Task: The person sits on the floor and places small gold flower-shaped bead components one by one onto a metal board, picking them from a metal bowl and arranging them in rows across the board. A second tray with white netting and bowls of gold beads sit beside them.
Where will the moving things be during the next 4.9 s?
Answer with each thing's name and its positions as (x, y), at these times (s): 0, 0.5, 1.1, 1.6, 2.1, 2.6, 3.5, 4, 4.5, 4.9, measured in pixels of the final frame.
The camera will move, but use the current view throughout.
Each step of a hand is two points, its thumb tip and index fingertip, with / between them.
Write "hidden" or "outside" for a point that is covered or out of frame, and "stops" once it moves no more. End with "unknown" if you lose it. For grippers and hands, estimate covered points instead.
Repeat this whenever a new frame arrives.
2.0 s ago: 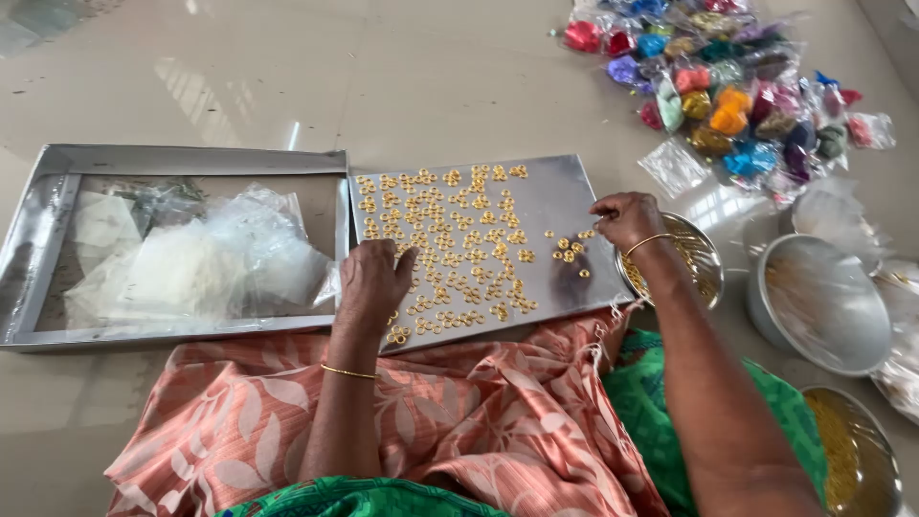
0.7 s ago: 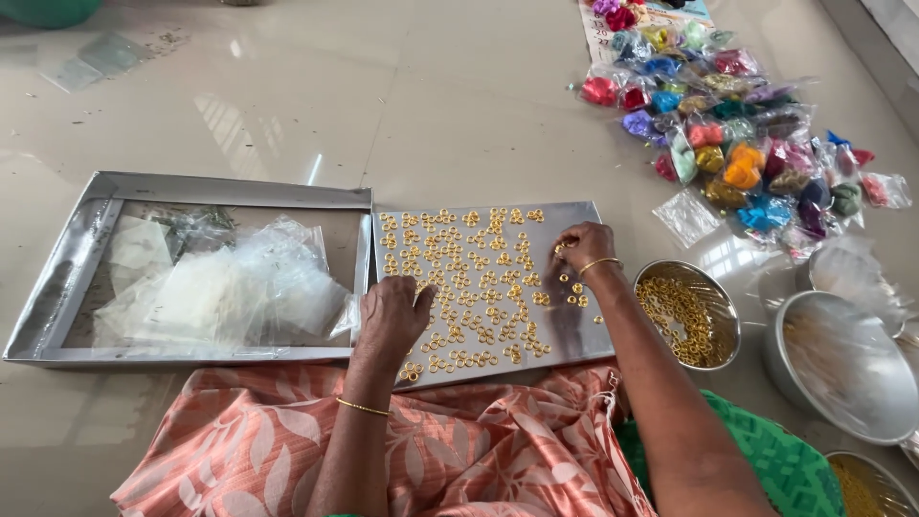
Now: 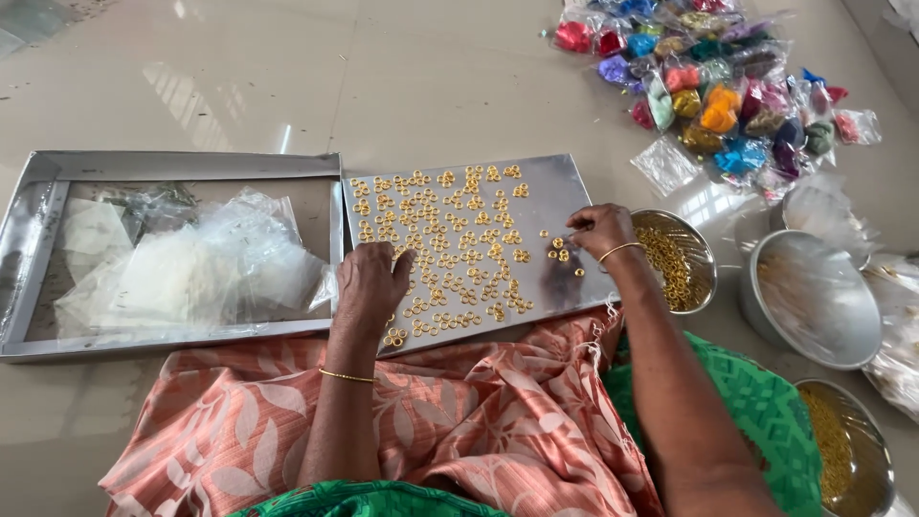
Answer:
bunch of gold ring beads: (560, 248) (558, 243) (559, 245) (555, 235) (531, 211) (524, 205) stops
right hand: (571, 239)/(568, 224) (564, 219)/(562, 209) (564, 239)/(569, 238) (542, 243)/(548, 227) (537, 209)/(538, 193) (527, 213)/(528, 193) (548, 261)/(560, 246) (540, 214)/(529, 191) (546, 213)/(532, 194) (567, 228)/(561, 223)

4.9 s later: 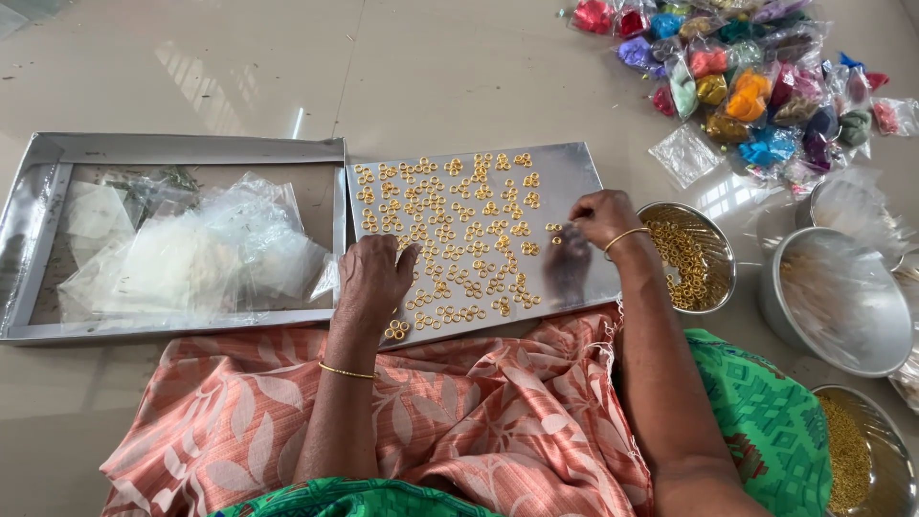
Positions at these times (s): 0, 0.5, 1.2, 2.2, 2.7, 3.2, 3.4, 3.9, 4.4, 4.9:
bunch of gold ring beads: hidden hidden (625, 237) (586, 245) (562, 229) (542, 220) (539, 218) (592, 245) (580, 240) (580, 241)
right hand: (576, 222)/(571, 217) (633, 248)/(650, 230) (627, 245)/(628, 232) (599, 225)/(588, 224) (573, 230)/(561, 211) (547, 226)/(535, 213) (555, 212)/(542, 206) (617, 209)/(608, 202) (584, 225)/(580, 216) (587, 225)/(580, 214)

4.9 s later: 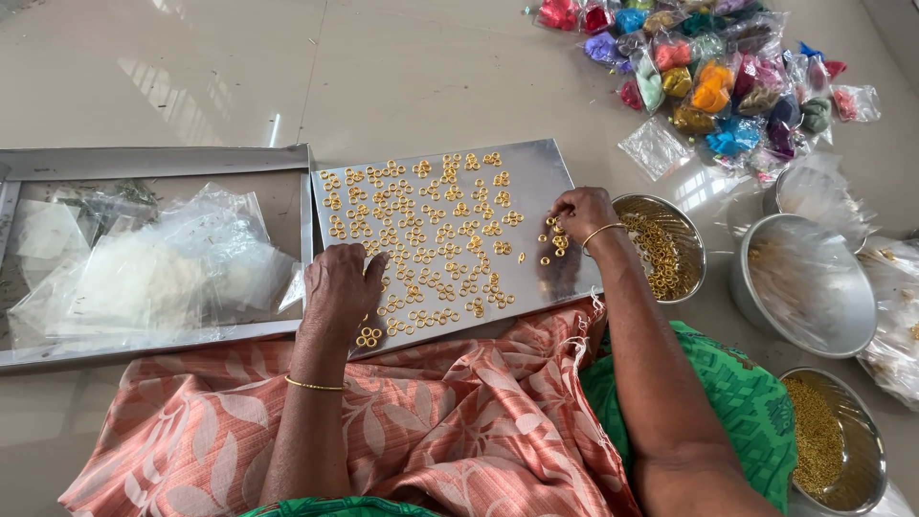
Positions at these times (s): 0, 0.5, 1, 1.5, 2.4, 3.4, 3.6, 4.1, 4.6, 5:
bunch of gold ring beads: (556, 237) (554, 234) (540, 240) (551, 244) (558, 240) (546, 254) (557, 245) (538, 252) (508, 268) (563, 246)
right hand: (562, 220)/(554, 209) (561, 224)/(552, 209) (534, 233)/(524, 219) (537, 223)/(532, 215) (566, 220)/(560, 211) (552, 241)/(540, 235) (566, 232)/(554, 227) (548, 252)/(537, 243) (517, 266)/(506, 256) (585, 235)/(573, 227)

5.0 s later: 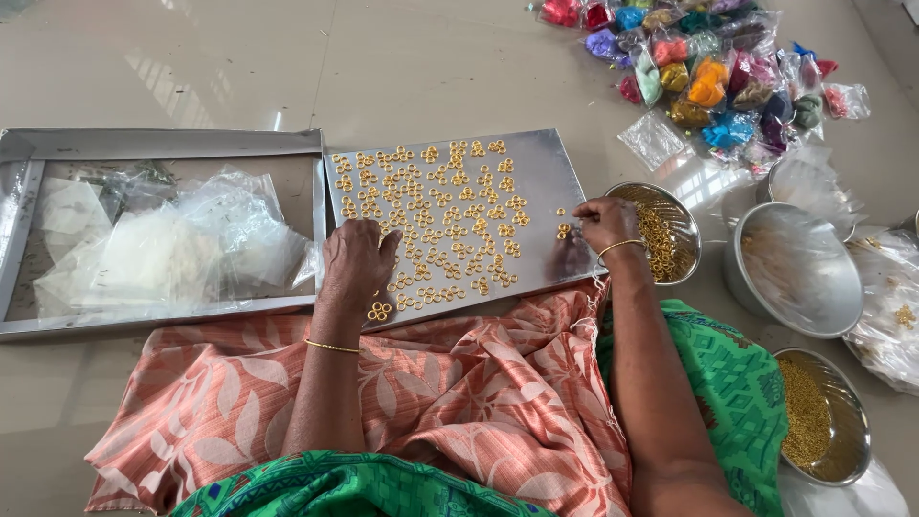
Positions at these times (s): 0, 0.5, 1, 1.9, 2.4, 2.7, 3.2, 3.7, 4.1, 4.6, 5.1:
bunch of gold ring beads: (564, 230) (563, 232) (530, 273) (522, 268) stops
bunch of gold ring beads: hidden hidden hidden hidden (611, 227) (608, 212) (561, 204) (561, 204) (549, 202) (544, 202) (556, 206)
right hand: (585, 219)/(574, 211) (563, 239)/(555, 222) (534, 270)/(530, 259) (618, 246)/(613, 200) (616, 235)/(613, 219) (614, 215)/(608, 207) (561, 210)/(554, 198) (577, 193)/(565, 187) (554, 202)/(539, 186) (552, 197)/(520, 180) (588, 217)/(564, 210)

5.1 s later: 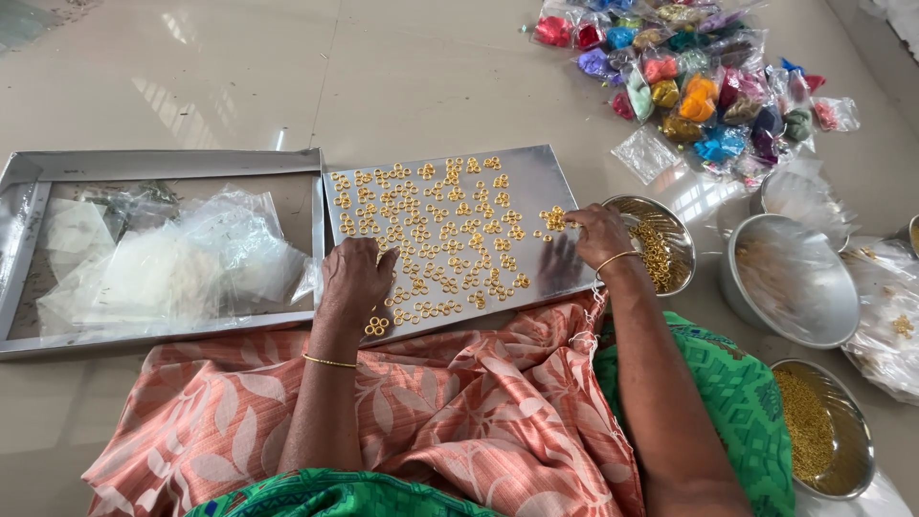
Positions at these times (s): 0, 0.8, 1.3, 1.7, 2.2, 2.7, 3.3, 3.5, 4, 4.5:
right hand: (585, 229)/(562, 222) (569, 239)/(555, 233) (557, 239)/(542, 233) (538, 250)/(525, 241) (553, 224)/(539, 207) (562, 235)/(549, 228) (550, 236)/(540, 230) (539, 246)/(530, 239) (560, 242)/(552, 235) (551, 256)/(535, 248)

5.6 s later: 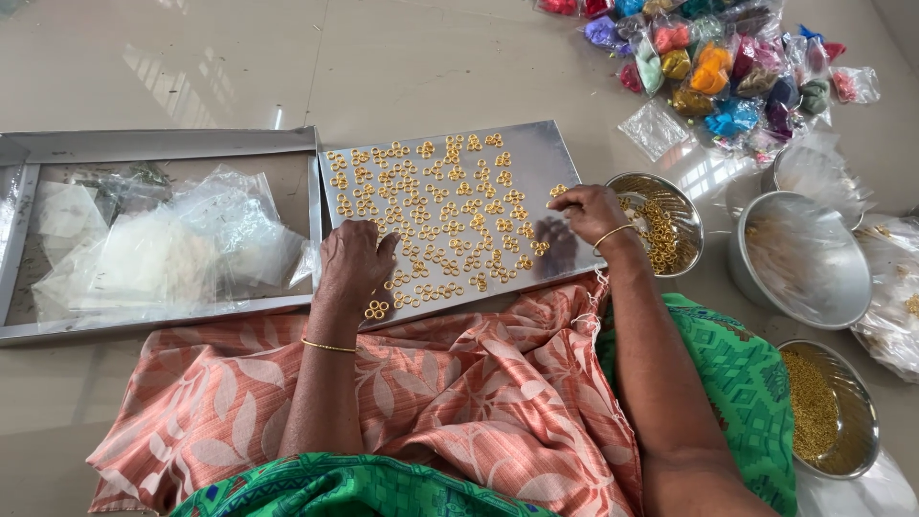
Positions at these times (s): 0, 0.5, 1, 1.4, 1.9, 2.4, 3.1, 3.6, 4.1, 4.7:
bunch of gold ring beads: (559, 194) (563, 199) (564, 210) (565, 211) (557, 198) stops
right hand: (559, 212)/(547, 207) (588, 195)/(574, 186) (586, 212)/(569, 209) (601, 225)/(586, 223) (581, 230)/(560, 226) (582, 229)/(562, 223) (563, 245)/(557, 235) (558, 259)/(549, 252) (546, 254)/(535, 250) (555, 246)/(539, 242)

